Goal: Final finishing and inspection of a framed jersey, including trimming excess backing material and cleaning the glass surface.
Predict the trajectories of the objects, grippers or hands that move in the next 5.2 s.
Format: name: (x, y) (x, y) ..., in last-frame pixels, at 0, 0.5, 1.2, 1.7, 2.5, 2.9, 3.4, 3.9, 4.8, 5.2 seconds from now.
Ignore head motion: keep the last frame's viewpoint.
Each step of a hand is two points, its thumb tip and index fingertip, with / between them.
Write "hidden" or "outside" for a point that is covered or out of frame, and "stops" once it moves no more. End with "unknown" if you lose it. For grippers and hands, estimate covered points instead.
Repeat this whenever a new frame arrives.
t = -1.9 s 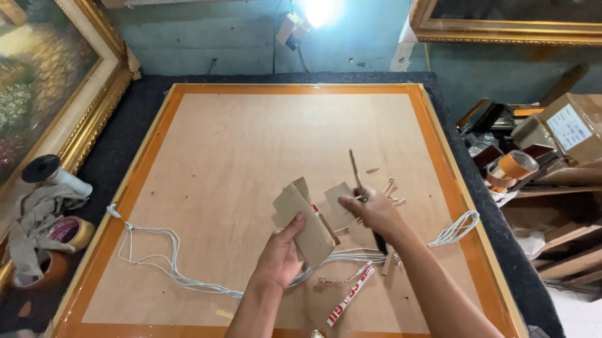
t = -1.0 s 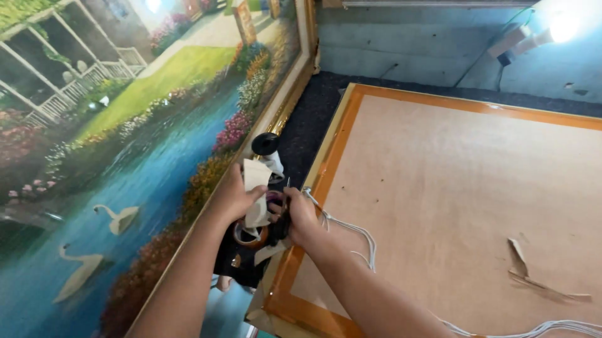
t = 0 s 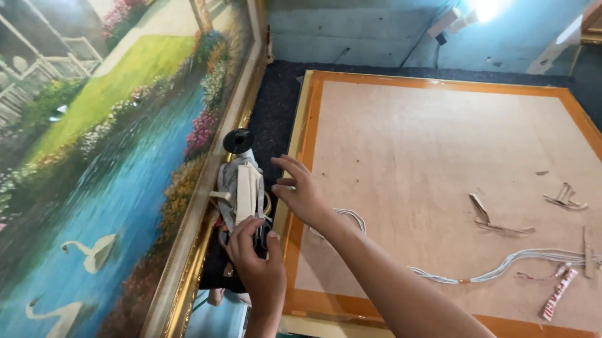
framed red jersey: (451, 192) (451, 192) (451, 192) (451, 192) (446, 197) (452, 198) (461, 194) (492, 179) (574, 63) (553, 23)
white hanging cord: (447, 280) (447, 280) (444, 308) (425, 299) (447, 301) (461, 298) (486, 297) (545, 261) hidden hidden
left hand: (268, 235)/(262, 224) (407, 277)/(407, 260) outside outside/(518, 336) outside outside outside outside unknown
right hand: (275, 191)/(272, 166) (505, 272)/(485, 254) outside outside outside outside outside outside unknown

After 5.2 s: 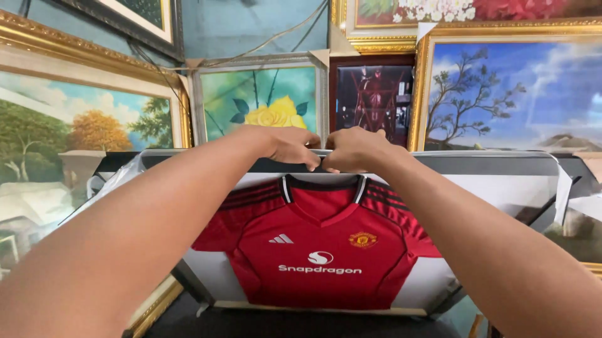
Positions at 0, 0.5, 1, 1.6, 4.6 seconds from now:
framed red jersey: (320, 249) (319, 208) (317, 195) (313, 202) (326, 267)
left hand: (318, 172)/(316, 160) (318, 122)/(314, 123) (313, 117)/(316, 108) (329, 126)/(317, 108) (188, 178)/(179, 204)
right hand: (326, 168)/(328, 161) (322, 120)/(324, 121) (330, 117)/(330, 107) (426, 148)/(452, 147) (491, 198)/(488, 212)

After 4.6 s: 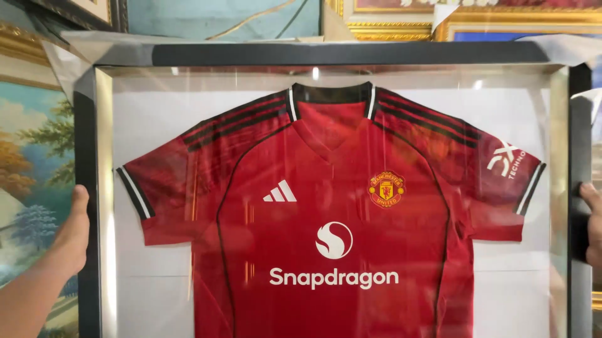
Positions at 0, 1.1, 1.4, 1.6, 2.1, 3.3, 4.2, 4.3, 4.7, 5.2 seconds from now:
framed red jersey: (333, 272) outside outside outside outside outside outside outside outside outside
left hand: (78, 183)/(81, 219) (80, 258)/(83, 271) (161, 281)/(145, 304) (178, 307)/(166, 315) (181, 325)/outside (171, 325)/outside outside outside outside outside
right hand: (582, 184)/(566, 199) (568, 254)/(565, 275) (469, 280)/(494, 302) (441, 307)/(445, 329) (423, 327)/outside (435, 326)/outside outside outside outside outside

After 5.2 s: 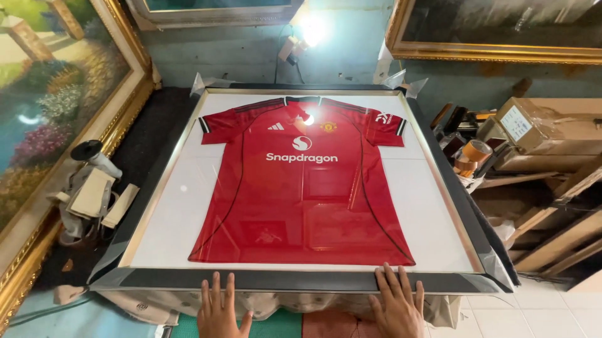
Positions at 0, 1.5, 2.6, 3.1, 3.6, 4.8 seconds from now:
grey cleaning cloth: (73, 202) (58, 185) (197, 176) (358, 232) (469, 296) (525, 276)
left hand: (251, 312)/(230, 275) outside/(12, 286) (144, 153)/(155, 147) (288, 224)/(299, 217) (375, 251)/(384, 253) (502, 305)/(512, 303)
right hand: (370, 298)/(378, 268) outside (161, 157)/(175, 145) (363, 212)/(357, 227) (503, 290)/(477, 284) (557, 255)/(550, 263)

